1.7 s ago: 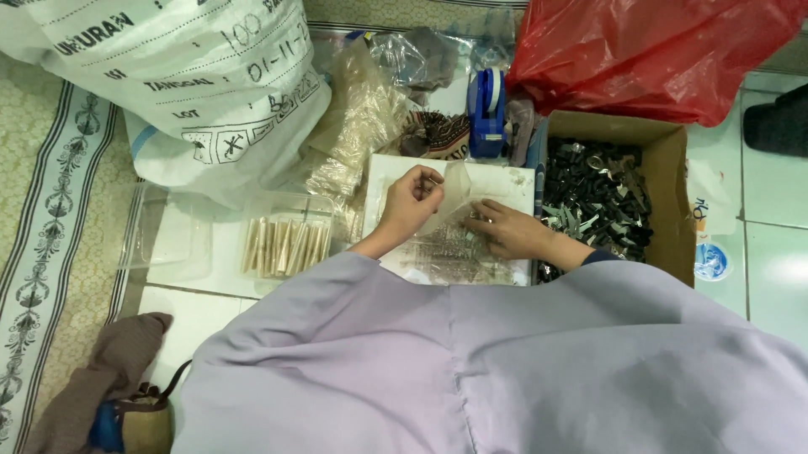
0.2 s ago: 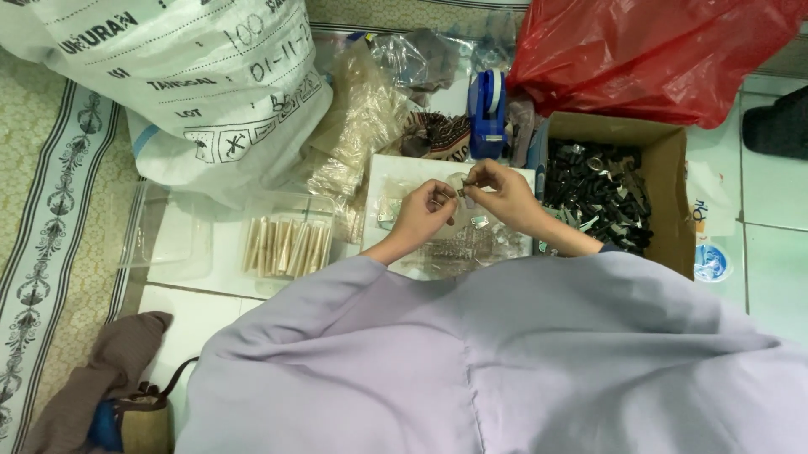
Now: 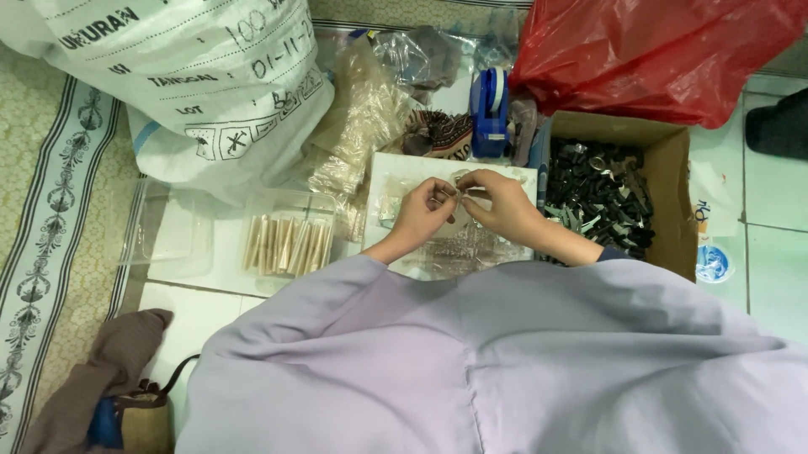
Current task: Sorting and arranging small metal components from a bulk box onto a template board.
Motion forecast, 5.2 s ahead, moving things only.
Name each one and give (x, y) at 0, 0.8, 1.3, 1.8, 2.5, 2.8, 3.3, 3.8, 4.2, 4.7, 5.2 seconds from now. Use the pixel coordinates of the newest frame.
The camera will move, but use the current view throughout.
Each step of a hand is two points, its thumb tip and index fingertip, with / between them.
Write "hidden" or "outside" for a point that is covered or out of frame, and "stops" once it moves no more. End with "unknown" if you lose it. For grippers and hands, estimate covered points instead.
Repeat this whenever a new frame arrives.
small clear plastic bag: (460, 214) (387, 142) (461, 186) (469, 207) (478, 196) (495, 178) (469, 199) (468, 197) (462, 210) stops
left hand: (457, 199)/(456, 193) (382, 146)/(378, 143) (447, 183)/(449, 175) (467, 195)/(463, 190) (488, 199)/(483, 191) (467, 191)/(448, 173) (453, 211)/(453, 204) (448, 171)/(451, 156) (433, 176)/(444, 176) (447, 188)/(445, 178) (437, 183)/(442, 174)
right hand: (464, 200)/(460, 187) (488, 238)/(476, 232) (492, 203)/(489, 191) (468, 191)/(466, 191) (473, 237)/(482, 180) (492, 194)/(474, 189) (473, 208)/(462, 207) (484, 187)/(478, 174) (504, 186)/(494, 184) (494, 195)/(493, 189) (496, 189)/(491, 184)

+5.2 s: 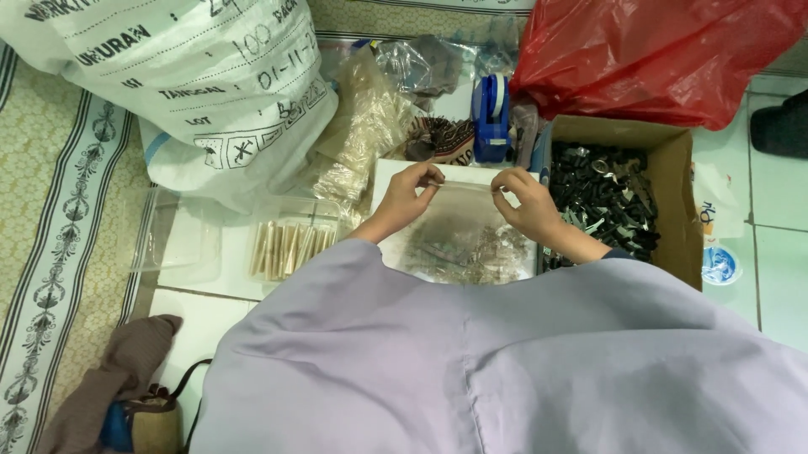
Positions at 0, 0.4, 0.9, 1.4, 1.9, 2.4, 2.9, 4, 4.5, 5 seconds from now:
small clear plastic bag: (462, 214) (470, 203) (467, 206) (464, 199) (468, 198) (465, 209) (463, 217) (465, 217) (458, 220) (443, 206)
left hand: (437, 185)/(441, 177) (455, 195)/(460, 180) (460, 197)/(462, 185) (466, 201)/(466, 182) (463, 206)/(466, 190) (464, 199)/(469, 194) (466, 198)/(467, 197) (467, 201)/(466, 205) (457, 194)/(465, 199) (438, 174)/(443, 176)
right hand: (496, 190)/(490, 186) (496, 190)/(499, 169) (471, 205)/(481, 201) (467, 199)/(474, 195) (477, 194)/(483, 192) (474, 199)/(473, 197) (475, 196)/(473, 188) (471, 201)/(469, 204) (472, 205)/(470, 208) (483, 232)/(488, 232)

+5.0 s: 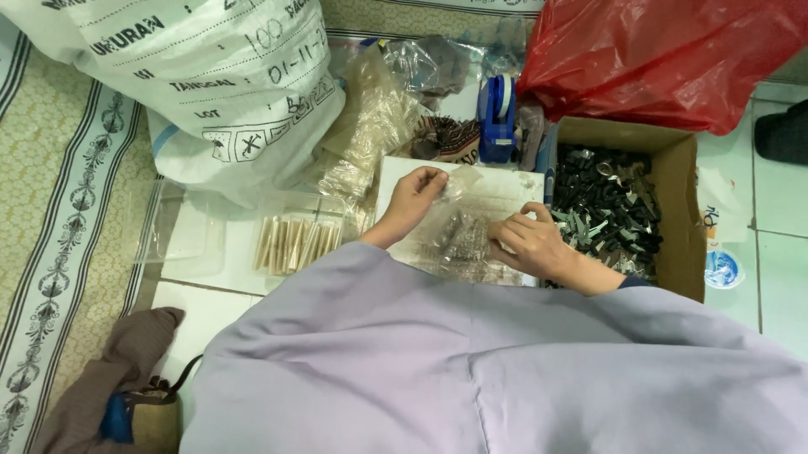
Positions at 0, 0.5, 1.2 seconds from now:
small clear plastic bag: (448, 208) (463, 213) (474, 225)
left hand: (444, 176)/(448, 178) (461, 191)/(462, 187) (475, 200)/(476, 197)
right hand: (488, 235)/(492, 235) (533, 234)/(535, 230) (486, 213)/(482, 194)

